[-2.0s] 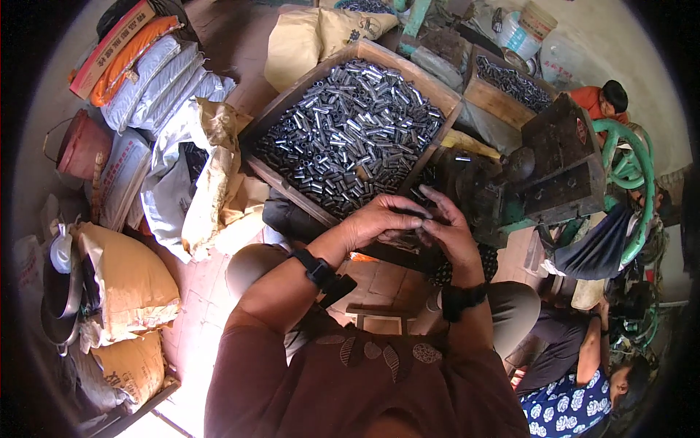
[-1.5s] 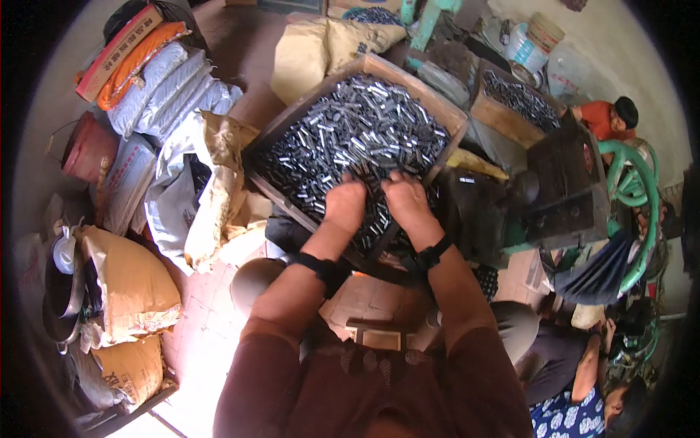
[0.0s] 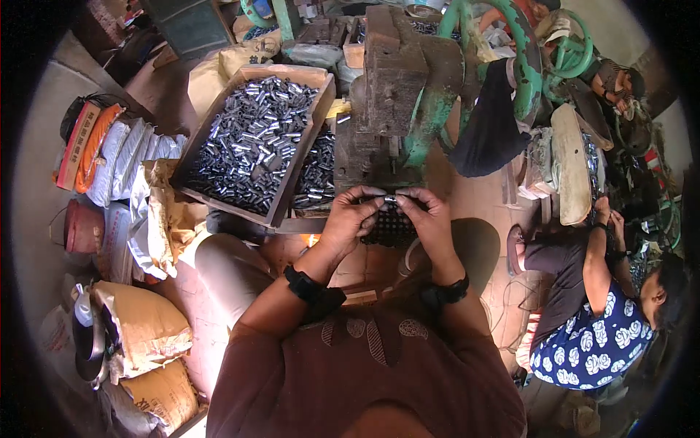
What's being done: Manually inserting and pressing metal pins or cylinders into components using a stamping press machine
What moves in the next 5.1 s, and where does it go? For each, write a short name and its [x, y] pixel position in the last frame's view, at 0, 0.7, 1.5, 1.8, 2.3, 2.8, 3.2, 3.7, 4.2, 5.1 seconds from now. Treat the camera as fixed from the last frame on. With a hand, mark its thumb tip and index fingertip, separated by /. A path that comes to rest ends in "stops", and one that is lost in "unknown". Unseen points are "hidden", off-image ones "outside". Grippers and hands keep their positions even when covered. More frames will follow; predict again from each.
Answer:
green press handwheel with dark cloth wrap: [501, 82] [501, 82] [492, 74] [498, 77] [493, 75] [496, 77] [499, 77] [485, 72] [496, 70] [496, 70]
small metal cylinder with pin: [389, 199] [358, 169] [358, 136] [363, 134] hidden hidden hidden hidden hidden hidden
left hand: [380, 202]/[381, 196] [353, 168]/[353, 167] [353, 135]/[353, 134] [363, 133]/[360, 133] [335, 136]/[335, 128] [353, 133]/[354, 133] [357, 132]/[358, 134] [311, 161]/[307, 145] [270, 182]/[272, 178] [278, 178]/[278, 171]
right hand: [401, 198]/[399, 195] [504, 181]/[525, 171] [540, 47]/[538, 57] [526, 100]/[541, 99] [528, 61]/[533, 68] [523, 91]/[531, 86] [513, 108]/[531, 105] [524, 97]/[558, 98] [285, 161]/[281, 159] [294, 161]/[295, 145]

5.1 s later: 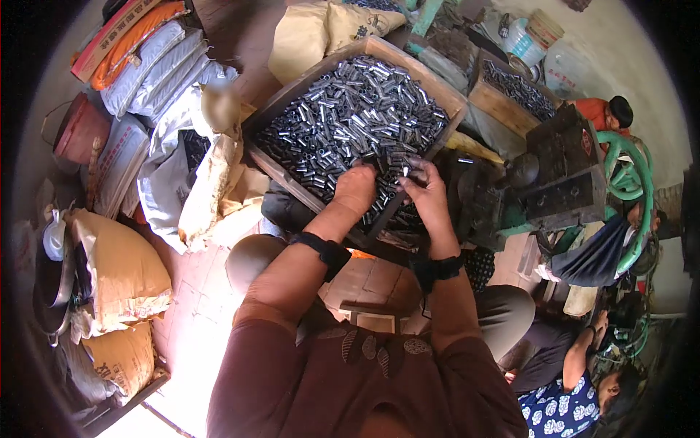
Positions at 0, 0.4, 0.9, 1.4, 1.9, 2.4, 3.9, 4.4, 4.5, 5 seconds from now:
small metal cylinder with pin: [406, 172] [404, 181] [405, 191] [408, 200] [415, 199] hidden hidden hidden hidden hidden
small metal cylinder with pin: hidden hidden hidden hidden hidden hidden [478, 269] [478, 276] [480, 279] [498, 277]
left hand: [366, 183]/[368, 174] [375, 180]/[369, 175] [394, 190]/[394, 184] [402, 202]/[402, 198] [409, 201]/[417, 198] [348, 172]/[345, 167] [469, 270]/[472, 265] [475, 274]/[477, 271] [475, 280]/[474, 275] [494, 285]/[489, 276]
right hand: [403, 179]/[409, 162] [411, 185]/[407, 181] [417, 189]/[413, 191] [419, 199]/[421, 189] [419, 201]/[419, 173] [369, 168]/[373, 163] [489, 270]/[483, 266] [486, 275]/[481, 273] [490, 276]/[483, 275] [503, 277]/[498, 274]

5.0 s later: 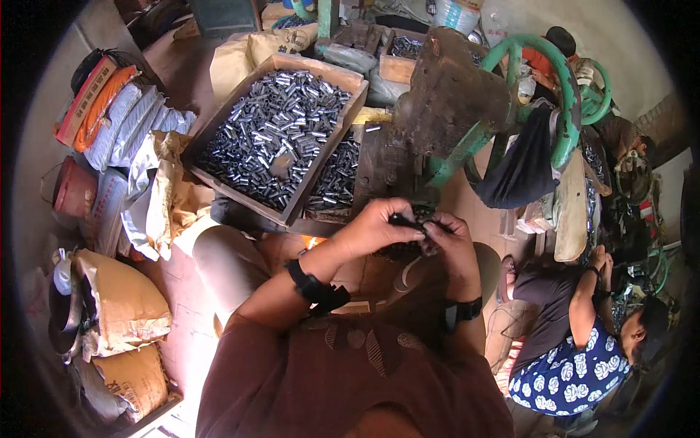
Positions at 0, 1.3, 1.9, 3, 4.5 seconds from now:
small metal cylinder with pin: [421, 226] [385, 148] hidden hidden hidden
left hand: [417, 234]/[409, 226] [386, 147]/[384, 148] [361, 144]/[360, 137] [346, 156]/[346, 143] [310, 169]/[310, 166]
right hand: [428, 224]/[423, 223] [570, 111]/[566, 112] [565, 120]/[568, 122] [563, 150]/[581, 157] [332, 168]/[332, 167]

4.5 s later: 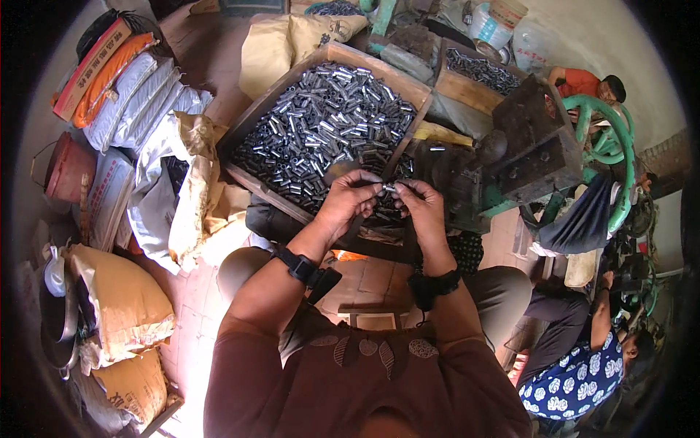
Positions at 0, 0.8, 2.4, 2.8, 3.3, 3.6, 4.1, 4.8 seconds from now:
small metal cylinder with pin: [388, 187] [362, 171] hidden hidden hidden hidden hidden hidden
small metal cylinder with pin: hidden hidden [360, 166] [400, 189] [464, 245] [474, 249] [477, 260] [438, 170]
left hand: [379, 187]/[378, 183] [358, 170]/[367, 173] [336, 178]/[332, 171] [380, 194]/[378, 187] [459, 249]/[457, 242] [468, 255]/[467, 247] [473, 267]/[473, 253] [429, 171]/[429, 168]
right hand: [400, 187]/[397, 185] [370, 176]/[368, 151] [359, 171]/[361, 161] [410, 199]/[405, 198] [472, 244]/[466, 240] [484, 244]/[477, 248] [485, 246]/[478, 255] [579, 237]/[580, 222]

